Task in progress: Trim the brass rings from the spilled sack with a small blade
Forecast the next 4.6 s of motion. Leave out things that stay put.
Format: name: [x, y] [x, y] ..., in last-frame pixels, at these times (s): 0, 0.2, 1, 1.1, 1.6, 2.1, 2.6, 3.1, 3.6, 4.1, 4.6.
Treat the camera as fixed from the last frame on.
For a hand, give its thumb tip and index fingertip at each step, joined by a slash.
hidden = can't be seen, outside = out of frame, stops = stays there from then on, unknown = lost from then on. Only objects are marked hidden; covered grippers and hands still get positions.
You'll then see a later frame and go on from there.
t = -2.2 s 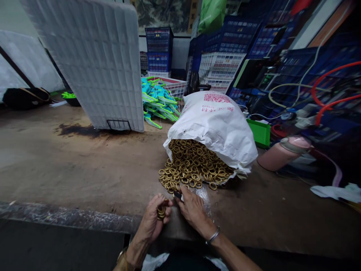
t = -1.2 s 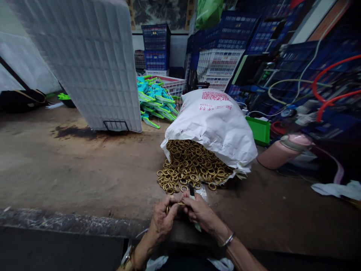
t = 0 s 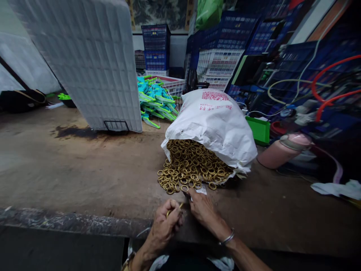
small dark blade: [187, 196] [189, 189] [186, 197] [185, 200] [188, 196] [191, 193] [181, 203] [186, 187] [179, 184] [189, 192] [186, 197]
bunch of brass rings: [168, 214] [171, 219] hidden hidden hidden hidden hidden [171, 220] [164, 215] [164, 210] [165, 206]
brass ring: [184, 188] [184, 188] [181, 198] [178, 197] [179, 199] [181, 199] [178, 197] [178, 202] hidden hidden hidden
brass ring: hidden hidden hidden hidden hidden [177, 188] [177, 188] [177, 188] [178, 191] [179, 194] [177, 197]
left hand: [181, 205]/[178, 213] [176, 201]/[179, 210] [175, 196]/[173, 196] [176, 197]/[177, 198] [180, 199]/[181, 208] [180, 199]/[179, 206] [178, 198]/[177, 207] [176, 203]/[178, 210] [168, 199]/[171, 199] [173, 195]/[172, 197] [178, 198]/[177, 205]
right hand: [193, 202]/[186, 197] [191, 193]/[188, 188] [186, 199]/[183, 196] [183, 200]/[181, 199] [180, 195]/[182, 203] [184, 193]/[181, 198] [188, 209]/[180, 204] [190, 190]/[185, 187] [184, 189]/[181, 185] [181, 190]/[179, 190] [178, 193]/[180, 200]

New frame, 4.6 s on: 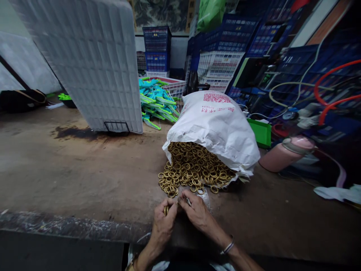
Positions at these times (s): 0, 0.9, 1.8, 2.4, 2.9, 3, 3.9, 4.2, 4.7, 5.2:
small dark blade: [187, 201] [187, 198] [193, 201] [182, 208] [181, 206] [181, 207] [196, 186] [193, 187] stops
bunch of brass rings: [166, 211] hidden [175, 218] [174, 220] [173, 220] [173, 220] [168, 226] [162, 268] [158, 268] hidden
left hand: [180, 203]/[178, 209] [179, 204]/[178, 214] [178, 203]/[178, 212] [178, 205]/[177, 216] [179, 205]/[176, 216] [179, 207]/[176, 217] [174, 210]/[173, 215] [174, 244]/[170, 251] [165, 250]/[162, 256] unknown
right hand: [180, 197]/[181, 204] [178, 200]/[180, 207] [184, 196]/[182, 203] [191, 215]/[181, 208] [190, 213]/[180, 207] [190, 215]/[178, 208] [195, 188]/[197, 186] [195, 190]/[195, 185] [195, 193]/[193, 186] [197, 195]/[194, 187]

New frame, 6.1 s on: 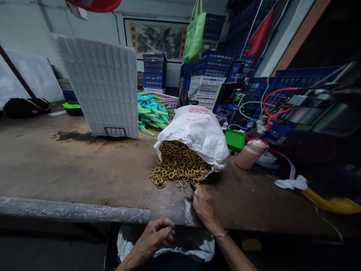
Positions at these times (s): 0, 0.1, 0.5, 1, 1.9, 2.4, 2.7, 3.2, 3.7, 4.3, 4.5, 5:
small dark blade: [193, 187] [192, 187] [185, 182] [188, 190] [185, 194] [185, 199] [176, 206] [183, 183] [180, 185] [179, 193] [180, 192] [177, 199]
brass ring: [184, 184] [184, 184] [182, 188] [180, 194] [175, 199] [173, 197] [173, 197] [171, 203] [166, 208] hidden hidden hidden
brass ring: [178, 184] [178, 184] [178, 184] [178, 184] [178, 184] [178, 184] [178, 184] [178, 184] [177, 191] [170, 198] stops
left hand: [172, 227]/[174, 228] [171, 221]/[172, 223] [169, 215]/[169, 220] [179, 205]/[180, 197] [178, 198]/[176, 204] [173, 196]/[173, 201] [174, 197]/[173, 204] [172, 203]/[172, 209] [167, 197]/[169, 201] [173, 198]/[172, 206] [172, 197]/[171, 206] [169, 195]/[167, 204]
right hand: [196, 193]/[192, 186] [196, 192]/[191, 185] [184, 184]/[185, 181] [183, 190]/[183, 191] [177, 194]/[178, 201] [180, 198]/[178, 202] [182, 211]/[174, 208] [184, 186]/[183, 184] [181, 188]/[179, 186] [173, 194]/[174, 203] [172, 194]/[174, 202] [175, 200]/[172, 203]

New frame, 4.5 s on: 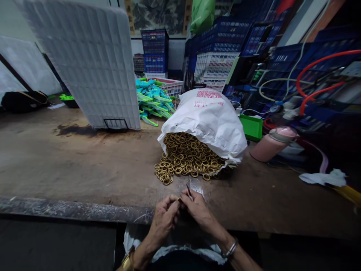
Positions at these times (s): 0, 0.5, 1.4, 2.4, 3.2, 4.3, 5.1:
small dark blade: [190, 192] [185, 199] [179, 201] [190, 180] [197, 185] [189, 183] [187, 186]
brass ring: [194, 175] [194, 175] [194, 175] [179, 186] [186, 192] [180, 189] [181, 190]
left hand: [180, 199]/[180, 209] [176, 197]/[175, 206] [175, 203]/[173, 212] [172, 191]/[170, 197] [183, 193]/[186, 197] [178, 188]/[179, 197] [178, 192]/[177, 201]
right hand: [180, 194]/[182, 202] [184, 200]/[180, 203] [185, 204]/[178, 204] [184, 182]/[185, 183] [187, 185]/[188, 189] [182, 184]/[182, 192] [188, 190]/[183, 189]

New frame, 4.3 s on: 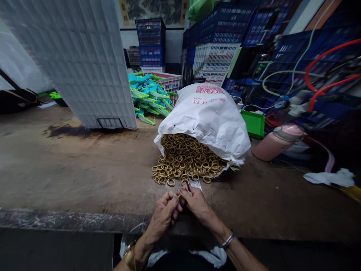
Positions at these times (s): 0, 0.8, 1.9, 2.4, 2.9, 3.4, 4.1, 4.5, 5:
small dark blade: [188, 187] [186, 190] [183, 192] [185, 198] [179, 203] [176, 185] [181, 182] [185, 182] [183, 186]
bunch of brass rings: hidden hidden hidden hidden hidden [163, 226] [156, 210] [161, 197] [163, 197]
brass ring: [185, 182] [185, 182] [174, 198] [174, 196] [172, 199] [168, 201] hidden hidden hidden
brass ring: hidden hidden [185, 183] [185, 183] [185, 183] [181, 183] [176, 182] [173, 192] [171, 189]
left hand: [177, 195]/[178, 204] [177, 200]/[176, 209] [176, 200]/[174, 205] [171, 197]/[171, 205] [171, 202]/[171, 208] [166, 202]/[169, 209] [158, 190]/[160, 197] [172, 192]/[173, 190] [174, 193]/[174, 197]
right hand: [181, 189]/[181, 197] [188, 194]/[182, 193] [174, 192]/[177, 202] [180, 197]/[177, 202] [183, 208]/[174, 206] [181, 190]/[176, 185] [176, 182]/[175, 184] [175, 189]/[176, 188] [173, 187]/[175, 194]

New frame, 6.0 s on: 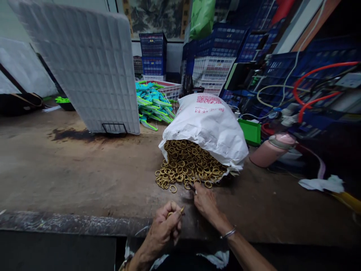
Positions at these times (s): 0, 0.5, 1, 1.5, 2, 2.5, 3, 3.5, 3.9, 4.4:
small dark blade: [192, 188] [191, 183] [193, 187] [192, 189] [190, 190] [181, 202] [190, 184] [188, 183] [188, 191] [196, 191]
bunch of brass rings: [170, 215] [170, 221] hidden hidden hidden hidden [171, 224] [167, 219] stops
brass ring: [188, 186] [185, 192] [183, 198] [179, 199] [181, 200] [177, 196] [179, 207] hidden hidden hidden
brass ring: hidden hidden hidden hidden hidden [185, 184] [185, 184] [186, 186] [186, 195] [187, 194]
left hand: [179, 207]/[177, 213] [176, 204]/[176, 204] [179, 198]/[177, 197] [182, 200]/[182, 204] [180, 199]/[179, 206] [177, 198]/[176, 203] [178, 206]/[177, 212] [173, 201]/[175, 200] [172, 199]/[173, 204] [175, 201]/[173, 206]
right hand: [197, 194]/[192, 190] [193, 185]/[192, 183] [186, 193]/[185, 191] unknown

